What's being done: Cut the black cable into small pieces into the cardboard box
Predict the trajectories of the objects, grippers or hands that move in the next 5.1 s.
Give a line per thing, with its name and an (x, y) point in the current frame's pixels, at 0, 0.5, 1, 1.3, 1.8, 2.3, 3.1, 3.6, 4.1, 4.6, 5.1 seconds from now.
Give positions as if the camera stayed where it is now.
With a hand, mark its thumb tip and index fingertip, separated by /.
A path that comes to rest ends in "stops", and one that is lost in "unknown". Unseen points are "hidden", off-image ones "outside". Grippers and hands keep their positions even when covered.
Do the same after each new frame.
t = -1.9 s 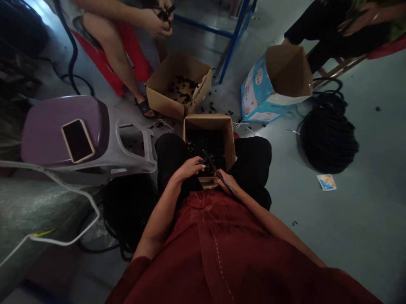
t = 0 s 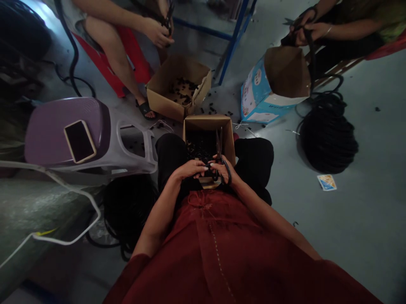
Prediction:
black-handled scissors: (220, 155) (230, 148) (226, 153) (224, 167) (221, 171) (218, 170) stops
long black cable: (209, 165) (209, 162) (208, 158) (206, 155) (203, 151) (206, 156) stops
left hand: (209, 169)/(206, 172) (206, 170)/(208, 167) (204, 162)/(207, 161) (204, 161)/(206, 158) (202, 157)/(204, 154) (204, 161)/(207, 157) (204, 162)/(207, 159) (204, 162)/(208, 161) stops
right hand: (211, 165)/(214, 158) (218, 157)/(221, 151) (219, 157)/(222, 155) (221, 175)/(221, 173) (218, 178)/(219, 178) (215, 176)/(215, 175) (215, 176)/(216, 177) unknown

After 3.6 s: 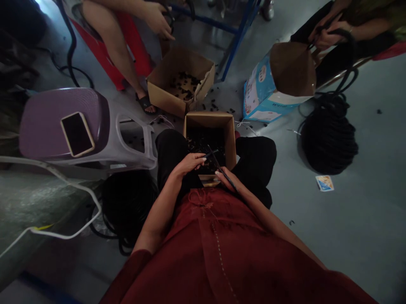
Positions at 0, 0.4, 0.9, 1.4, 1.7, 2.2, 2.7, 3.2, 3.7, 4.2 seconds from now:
left hand: (206, 160)/(209, 158) (206, 160)/(209, 159) (207, 160)/(210, 159) (208, 160)/(209, 161) (207, 156)/(205, 165) (208, 160)/(206, 165) (208, 159)/(206, 166) (209, 160)/(206, 166) (208, 161)/(205, 166) (208, 160)/(208, 161)

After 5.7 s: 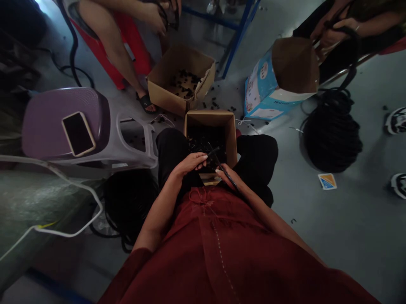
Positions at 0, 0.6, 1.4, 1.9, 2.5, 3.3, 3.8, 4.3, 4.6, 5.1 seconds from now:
black-handled scissors: (219, 165) (219, 166) (219, 166) (226, 158) (224, 154) (228, 153) (229, 155) (224, 165) (222, 167) (220, 167)
long black cable: (209, 153) (210, 154) (208, 155) (211, 157) (212, 162) (212, 163) (211, 156) (208, 151) stops
left hand: (208, 157)/(209, 162) (208, 158)/(207, 164) (207, 158)/(206, 164) (210, 160)/(207, 165) (212, 165)/(209, 169) (208, 166)/(208, 171) (208, 160)/(211, 156) (205, 155)/(207, 152) stops
right hand: (216, 171)/(216, 170) (217, 172)/(217, 170) (217, 173)/(217, 173) (220, 163)/(223, 163) (216, 162)/(219, 157) (218, 160)/(222, 155) (220, 163)/(224, 158) (219, 173)/(220, 170) (218, 175)/(219, 172) (216, 176)/(217, 171)

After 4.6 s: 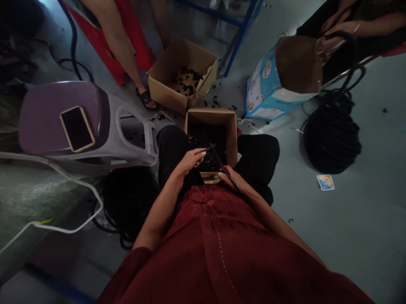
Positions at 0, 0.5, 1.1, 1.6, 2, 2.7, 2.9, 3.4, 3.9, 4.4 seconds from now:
left hand: (206, 153)/(208, 150) (208, 156)/(210, 152) (208, 157)/(210, 153) (208, 157)/(210, 152) (208, 157)/(211, 155) (210, 158)/(208, 163) stops

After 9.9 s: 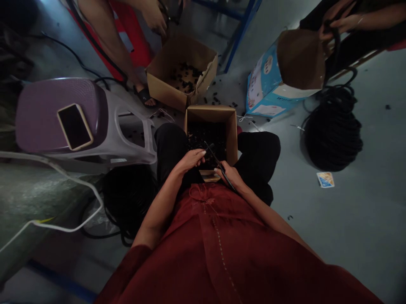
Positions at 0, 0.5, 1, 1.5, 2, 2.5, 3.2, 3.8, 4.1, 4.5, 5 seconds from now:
black-handled scissors: (218, 162) (218, 161) (218, 162) (218, 161) (219, 162) (219, 163) (222, 159) (224, 147) (225, 147) (230, 144) (237, 142)
long black cable: (207, 149) (207, 150) (208, 150) (208, 150) (208, 151) (208, 151) (207, 150) (212, 157) (212, 157) (213, 155) (215, 148)
left hand: (207, 153)/(205, 160) (207, 152)/(205, 160) (208, 154)/(206, 162) (208, 154)/(206, 162) (208, 154)/(206, 162) (207, 153)/(205, 162) (209, 155)/(207, 161) (212, 162)/(211, 167) (213, 164)/(211, 169) (210, 162)/(210, 164) (210, 151)/(210, 149)
right hand: (216, 170)/(217, 166) (215, 170)/(217, 164) (215, 169)/(217, 164) (216, 169)/(218, 166) (216, 170)/(217, 167) (217, 170)/(218, 167) (218, 166)/(219, 167) (216, 155)/(218, 150) (216, 155)/(218, 149) (220, 152)/(223, 145) (226, 147)/(230, 142)

